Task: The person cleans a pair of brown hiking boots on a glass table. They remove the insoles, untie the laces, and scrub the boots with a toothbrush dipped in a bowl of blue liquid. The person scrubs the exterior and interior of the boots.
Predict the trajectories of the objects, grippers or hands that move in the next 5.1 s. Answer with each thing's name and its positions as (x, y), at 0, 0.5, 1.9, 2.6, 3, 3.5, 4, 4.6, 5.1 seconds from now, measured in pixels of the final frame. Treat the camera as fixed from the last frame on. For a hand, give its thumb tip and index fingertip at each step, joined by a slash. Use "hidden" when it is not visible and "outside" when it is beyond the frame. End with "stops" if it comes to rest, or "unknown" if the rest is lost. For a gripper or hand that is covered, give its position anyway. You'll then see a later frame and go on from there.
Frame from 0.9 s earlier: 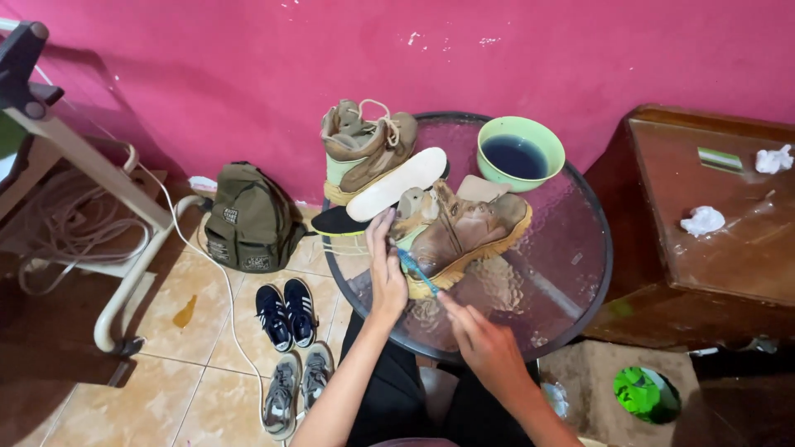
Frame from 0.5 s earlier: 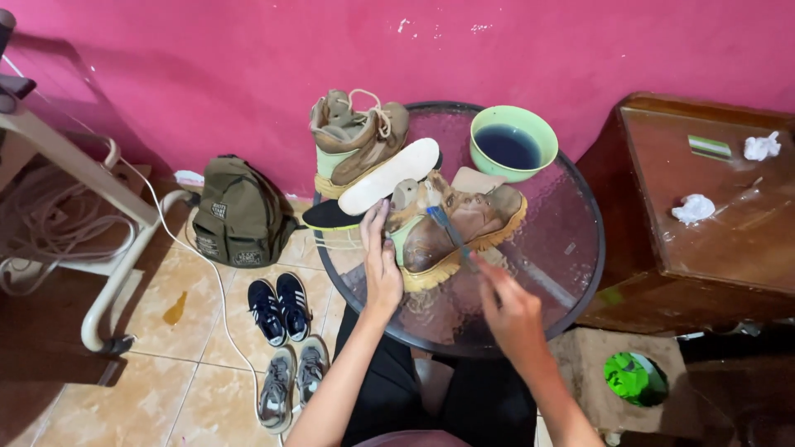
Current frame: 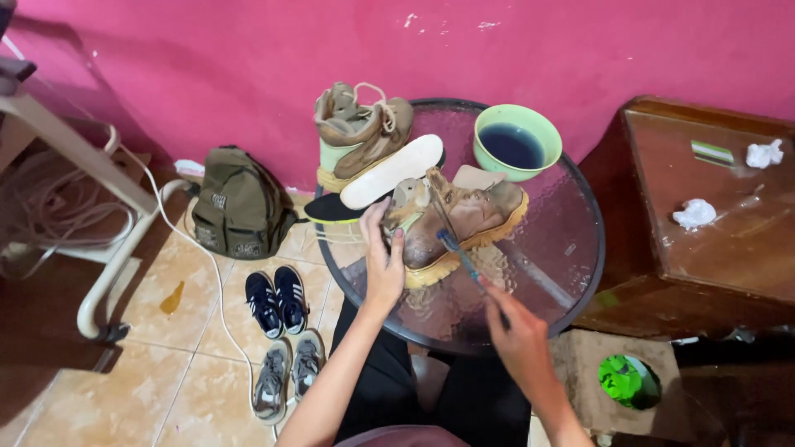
blue toothbrush: (465, 261) (463, 269) (496, 278) (439, 268) (460, 239) (462, 264) (474, 279) (475, 269) (478, 266)
left hand: (397, 230)/(389, 201) (389, 232)/(389, 203) (413, 229)/(383, 201) (402, 229)/(387, 202) (394, 228)/(390, 202) (391, 227)/(387, 201) (390, 229)/(390, 202) (387, 230)/(390, 202) (403, 230)/(384, 199)
right hand: (486, 305)/(482, 282) (488, 306)/(482, 283) (491, 289)/(498, 276) (459, 309)/(451, 285) (474, 273)/(469, 258) (485, 305)/(478, 288) (478, 298)/(477, 281) (473, 280)/(468, 267) (491, 287)/(485, 276)

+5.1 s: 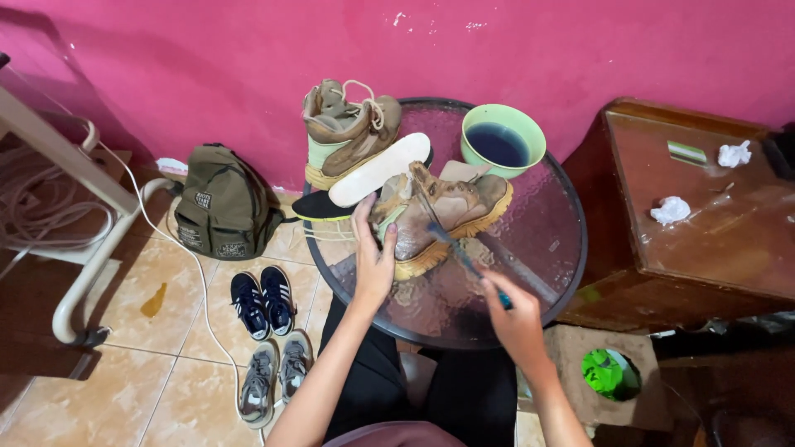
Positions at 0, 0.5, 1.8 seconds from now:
blue toothbrush: (466, 261) (441, 269) (472, 261)
right hand: (478, 282)/(473, 271) (454, 287)/(448, 277) (477, 271)/(467, 260)

